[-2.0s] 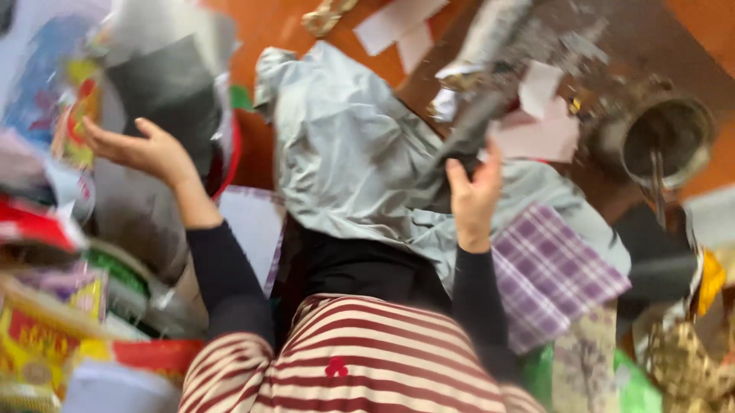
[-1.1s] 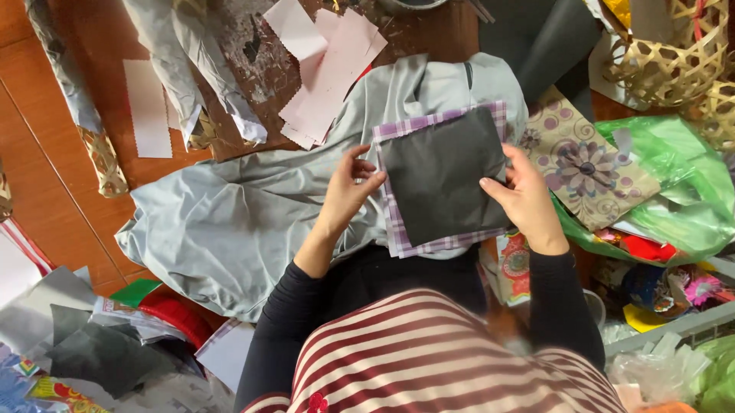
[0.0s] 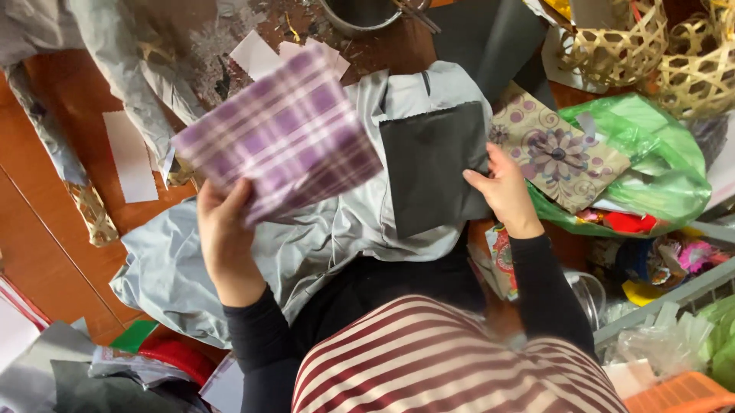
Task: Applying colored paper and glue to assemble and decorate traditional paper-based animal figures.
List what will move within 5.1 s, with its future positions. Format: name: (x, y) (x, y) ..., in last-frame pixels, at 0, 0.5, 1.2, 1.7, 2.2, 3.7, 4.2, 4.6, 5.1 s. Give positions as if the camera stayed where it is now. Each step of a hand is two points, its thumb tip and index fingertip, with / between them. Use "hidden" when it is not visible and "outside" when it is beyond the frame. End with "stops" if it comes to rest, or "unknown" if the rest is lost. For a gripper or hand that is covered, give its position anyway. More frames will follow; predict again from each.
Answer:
purple plaid paper sheet: (279, 135) (370, 128) (415, 163) (403, 174) (408, 168) (227, 186) (225, 201) (223, 181) (203, 209)
dark gray paper square: (436, 168) (462, 147) hidden hidden hidden hidden hidden hidden hidden
gray paper-covered bamboo animal figure: (92, 32) (92, 32) (92, 32) (92, 32) (92, 32) (92, 32) (92, 32) outside outside
left hand: (253, 179)/(250, 162) (340, 168)/(353, 158) (367, 182)/(374, 159) (364, 170)/(367, 155) (371, 164)/(355, 141) (176, 209)/(195, 194) (192, 205)/(203, 195) (193, 205)/(204, 193) (178, 214)/(190, 197)
right hand: (465, 173)/(468, 143) (468, 182)/(466, 155) (450, 167)/(444, 146) (453, 170)/(445, 153) (440, 173)/(438, 147) (247, 158)/(238, 126) (185, 143)/(176, 110) (77, 111)/(86, 103) (58, 1)/outside

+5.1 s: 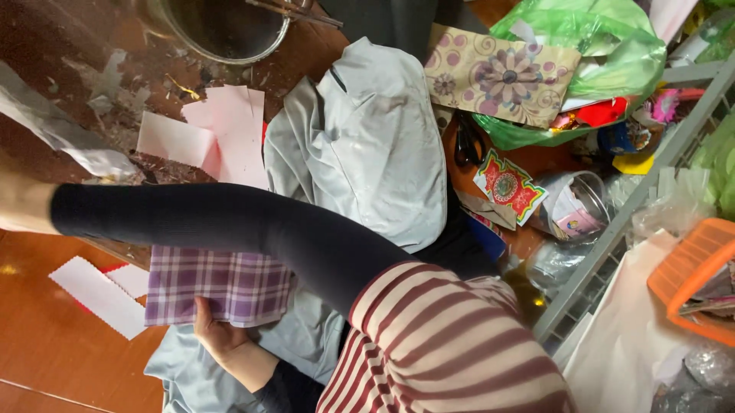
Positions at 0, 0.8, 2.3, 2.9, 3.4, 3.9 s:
purple plaid paper sheet: (218, 281) (169, 281) (119, 160) stops
gray paper-covered bamboo animal figure: (40, 124) (9, 64) stops
bunch of pale pink paper strips: (224, 135) (224, 135) (224, 135) (224, 135) (302, 135) (284, 134)
left hand: (194, 299)/(201, 278) (164, 318)/(165, 292) (149, 265)/(166, 272) outside outside outside
right hand: outside/(7, 151) (232, 289)/(258, 286) (316, 275)/(323, 270) (237, 203)/(213, 194) (233, 176)/(214, 159) (283, 145)/(254, 140)

